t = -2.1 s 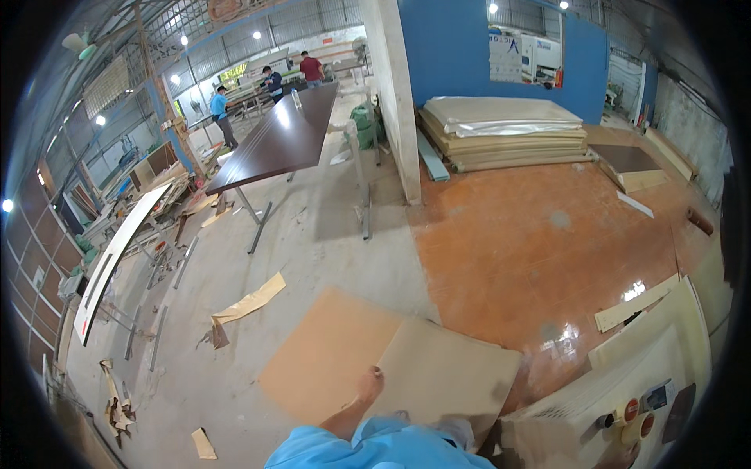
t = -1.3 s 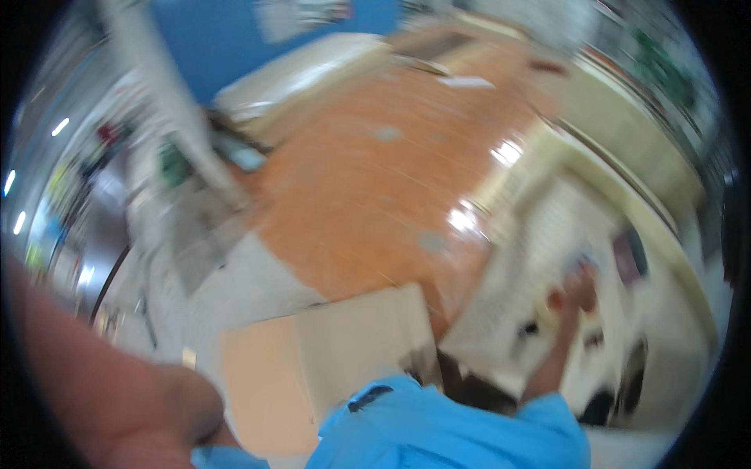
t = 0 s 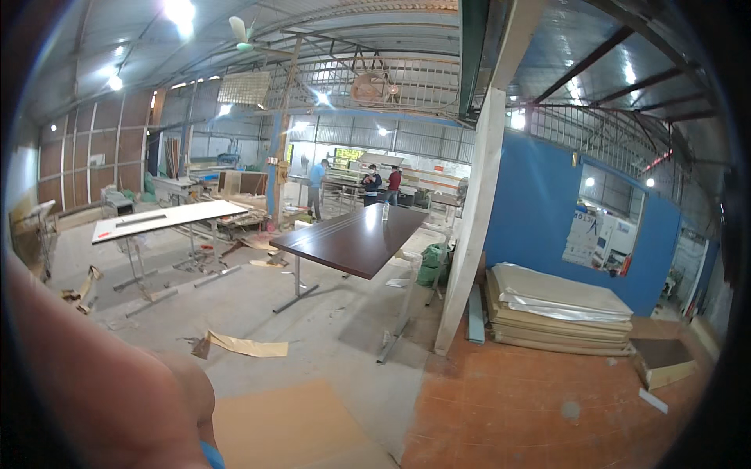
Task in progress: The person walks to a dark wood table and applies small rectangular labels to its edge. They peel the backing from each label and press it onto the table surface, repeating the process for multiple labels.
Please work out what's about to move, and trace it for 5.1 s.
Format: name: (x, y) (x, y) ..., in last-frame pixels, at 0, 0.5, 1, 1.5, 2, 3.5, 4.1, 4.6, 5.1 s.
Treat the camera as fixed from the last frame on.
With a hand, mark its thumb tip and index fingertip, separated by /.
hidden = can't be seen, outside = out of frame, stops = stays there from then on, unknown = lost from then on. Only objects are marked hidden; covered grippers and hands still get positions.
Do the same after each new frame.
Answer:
small blue cardboard box: hidden (423, 432) (264, 352) (261, 284) (299, 232) (321, 239) stops
left hand: outside/(397, 466) (269, 389)/(266, 375) (240, 404)/(236, 401) (252, 322)/(247, 318) (302, 244)/(299, 233) (325, 242)/(320, 235) stops
right hand: outside (423, 437)/(451, 424) (262, 356)/(280, 341) (260, 288)/(270, 278) (296, 235)/(299, 228) (325, 237)/(326, 237) (325, 238)/(328, 236) (327, 238)/(330, 237) (327, 230)/(328, 230)

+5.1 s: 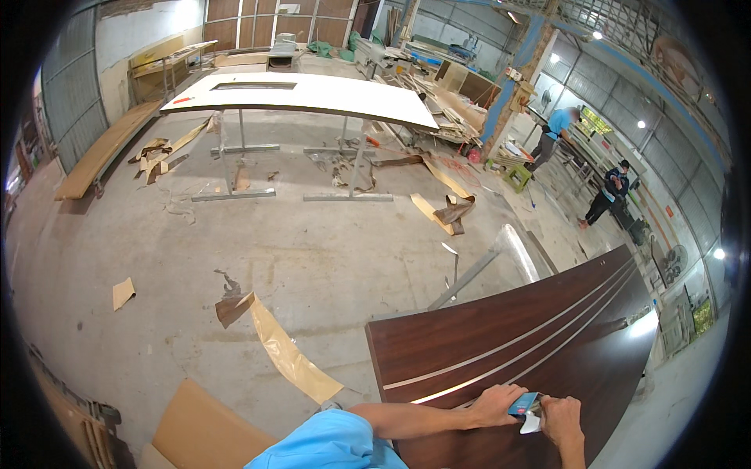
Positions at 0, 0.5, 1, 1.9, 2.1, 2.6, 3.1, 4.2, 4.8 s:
small yellowish rectangular label packet: hidden hidden (542, 405) (529, 413) (517, 412) (489, 415) hidden (230, 259) hidden
left hand: (516, 419)/(527, 390) (518, 416)/(526, 389) (509, 419)/(522, 382) (522, 409)/(524, 407) (511, 412)/(513, 409) (483, 422)/(494, 409) (411, 403)/(414, 392) (223, 260)/(229, 252) (217, 168)/(222, 166)
right hand: (543, 411)/(545, 410) (537, 409)/(540, 408) (557, 398)/(558, 402) (540, 414)/(528, 413) (527, 413)/(522, 411) (491, 408)/(485, 413) (417, 384)/(414, 390) (234, 259)/(233, 267) (224, 170)/(221, 176)

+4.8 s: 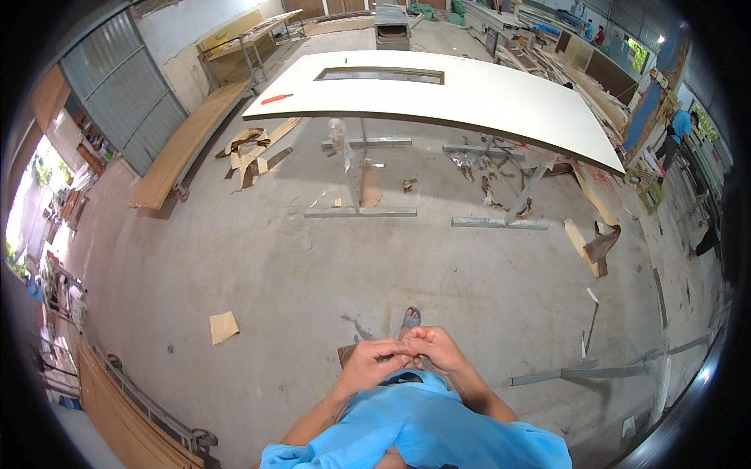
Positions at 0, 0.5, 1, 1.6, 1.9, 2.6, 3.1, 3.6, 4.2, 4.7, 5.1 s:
left hand: (406, 356)/(414, 350) (425, 191)/(433, 184) (400, 103)/(407, 98) (402, 92)/(408, 89) (402, 90)/(408, 88) (393, 91)/(400, 91) (397, 89)/(403, 87) (395, 87)/(401, 85) (396, 93)/(399, 92) (395, 93)/(400, 91) (396, 91)/(402, 86)
right hand: (410, 338)/(405, 347) (426, 190)/(423, 197) (409, 111)/(408, 115) (427, 120)/(435, 106) (420, 133)/(425, 115) (438, 119)/(447, 111) (398, 83)/(396, 85) (394, 84)/(392, 90) (398, 88)/(397, 93) stops

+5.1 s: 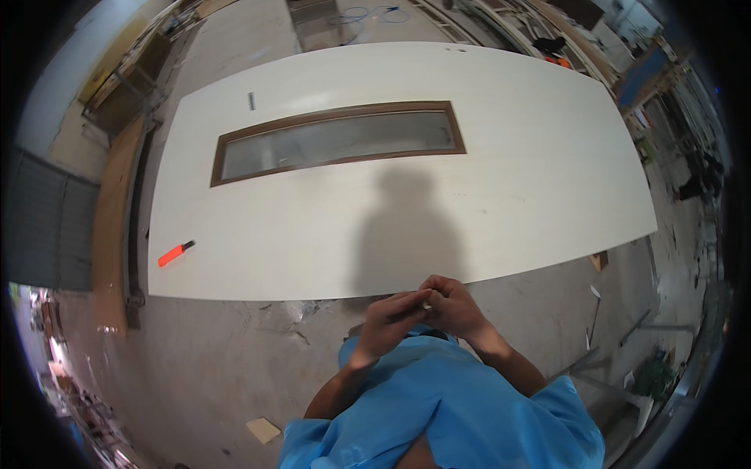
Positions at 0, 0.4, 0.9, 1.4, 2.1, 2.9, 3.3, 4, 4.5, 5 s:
small yellowish rectangular label packet: (427, 305) hidden hidden hidden (429, 293) (418, 298) (413, 300) (403, 300) (409, 302) (415, 304)
left hand: (423, 314)/(429, 290) (426, 309)/(432, 288) (421, 311)/(424, 301) (422, 313)/(432, 304) (423, 297)/(416, 286) (419, 305)/(415, 296) (403, 306)/(388, 289) (395, 311)/(398, 306) (402, 314)/(409, 307) (405, 307)/(405, 300)
right hand: (424, 292)/(420, 295) (435, 289)/(427, 292) (428, 289)/(427, 297) (427, 277)/(430, 291) (431, 280)/(436, 287) (426, 293)/(426, 296) (414, 293)/(415, 297) (405, 288)/(403, 298) (409, 290)/(408, 300) (417, 287)/(416, 296)

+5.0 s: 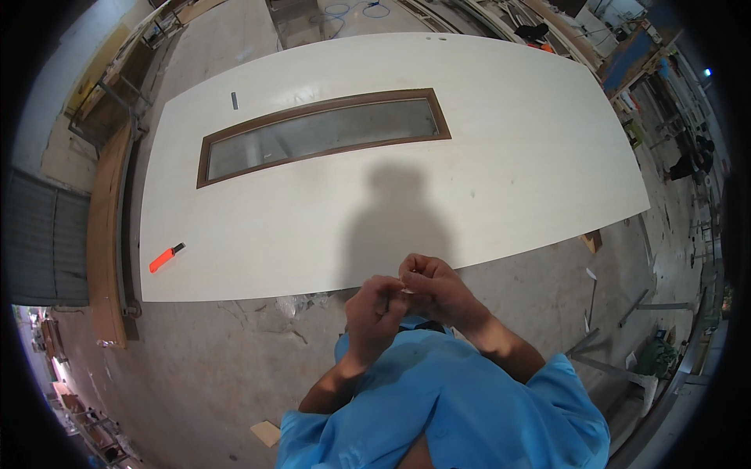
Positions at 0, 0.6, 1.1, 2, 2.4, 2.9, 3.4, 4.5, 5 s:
small yellowish rectangular label packet: (406, 288) (400, 281) (391, 283) (384, 291) (447, 344) (510, 393) (551, 423) hidden (498, 433)
left hand: (396, 292)/(396, 285) (391, 290)/(376, 277) (380, 292)/(363, 281) (373, 291)/(367, 279) (413, 319)/(424, 310) (508, 389)/(522, 389) (540, 426)/(555, 423) (496, 443)/(515, 444) (485, 432)/(496, 423)
right hand: (407, 271)/(407, 280) (404, 268)/(402, 277) (390, 266)/(386, 276) (382, 279)/(385, 277) (420, 300)/(419, 305) (524, 371)/(514, 372) (558, 411)/(547, 411) (514, 416)/(508, 420) (512, 429)/(500, 423)

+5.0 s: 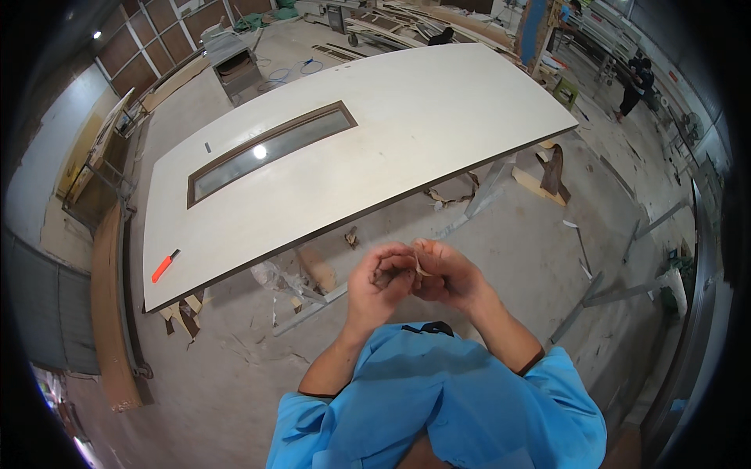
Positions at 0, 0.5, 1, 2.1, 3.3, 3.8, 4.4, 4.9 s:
small yellowish rectangular label packet: (419, 269) (413, 268) (424, 285) (429, 289) (454, 266) (457, 275) (559, 299) (603, 340)
left hand: (406, 271)/(404, 249) (402, 271)/(398, 252) (412, 284)/(409, 278) (416, 280)/(424, 277) (440, 268)/(443, 264) (445, 273)/(446, 273) (551, 298)/(548, 296) (600, 339)/(599, 338)
right hand: (422, 250)/(421, 263) (414, 255)/(420, 258) (424, 271)/(425, 275) (433, 272)/(430, 278) (461, 252)/(465, 257) (465, 263)/(469, 270) (568, 290)/(565, 294) (609, 331)/(605, 335)

